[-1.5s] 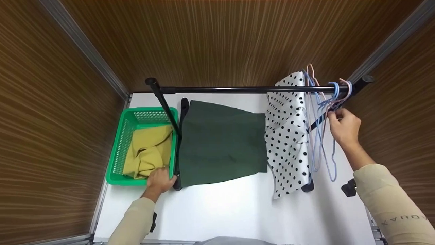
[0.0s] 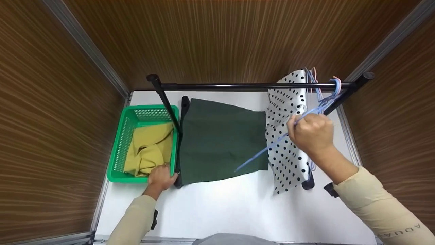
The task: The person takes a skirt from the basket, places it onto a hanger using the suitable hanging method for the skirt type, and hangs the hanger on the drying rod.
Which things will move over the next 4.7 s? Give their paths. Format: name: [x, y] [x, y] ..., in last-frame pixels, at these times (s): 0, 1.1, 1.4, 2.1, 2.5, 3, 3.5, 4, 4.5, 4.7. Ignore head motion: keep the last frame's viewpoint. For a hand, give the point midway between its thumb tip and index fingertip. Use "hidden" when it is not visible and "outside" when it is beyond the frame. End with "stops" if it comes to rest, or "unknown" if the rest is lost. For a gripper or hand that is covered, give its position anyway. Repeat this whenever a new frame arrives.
light blue hanger: [289, 133] [274, 128] [271, 124] [273, 136] [274, 141] stops
left hand: [177, 169] [177, 167] [177, 167] [178, 167] [177, 166] [176, 165] [204, 157] [255, 177] unknown
right hand: [301, 123] [279, 125] [278, 122] [280, 125] [280, 129] [283, 131] stops

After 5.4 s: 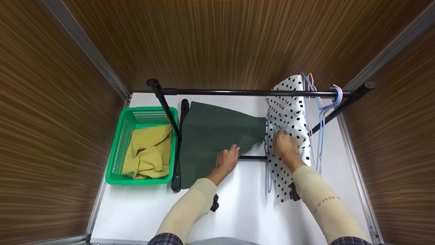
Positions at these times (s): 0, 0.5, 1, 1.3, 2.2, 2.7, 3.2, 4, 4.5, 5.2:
light blue hanger: [270, 145] [266, 144] [262, 142] [260, 144] [256, 145] [252, 145] [252, 144] [250, 146] [248, 146] [239, 145]
left hand: [241, 146] [229, 142] [233, 147] [242, 152] [254, 170] [246, 148] [258, 127] [254, 139] [252, 140] [244, 138]
right hand: [281, 133] [280, 132] [275, 131] [271, 132] [263, 133] [258, 138] [258, 140] [264, 155] stops

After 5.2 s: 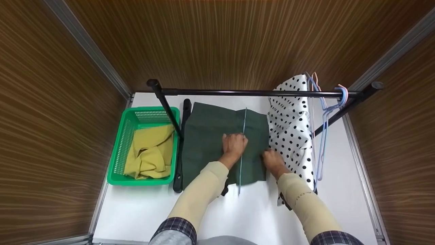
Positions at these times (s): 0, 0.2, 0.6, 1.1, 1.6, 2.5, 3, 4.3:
dark green skirt: [220, 143] [220, 143] [220, 143] [227, 152] [228, 150] [230, 151] [230, 153] [244, 148]
light blue hanger: [242, 146] [242, 146] [239, 143] [232, 143] [228, 142] [231, 140] [235, 139] [261, 143]
left hand: [247, 139] [246, 138] [244, 134] [236, 134] [232, 132] [236, 132] [240, 124] [210, 132]
right hand: [269, 156] [269, 156] [269, 156] [269, 156] [269, 156] [267, 157] [244, 146] [267, 142]

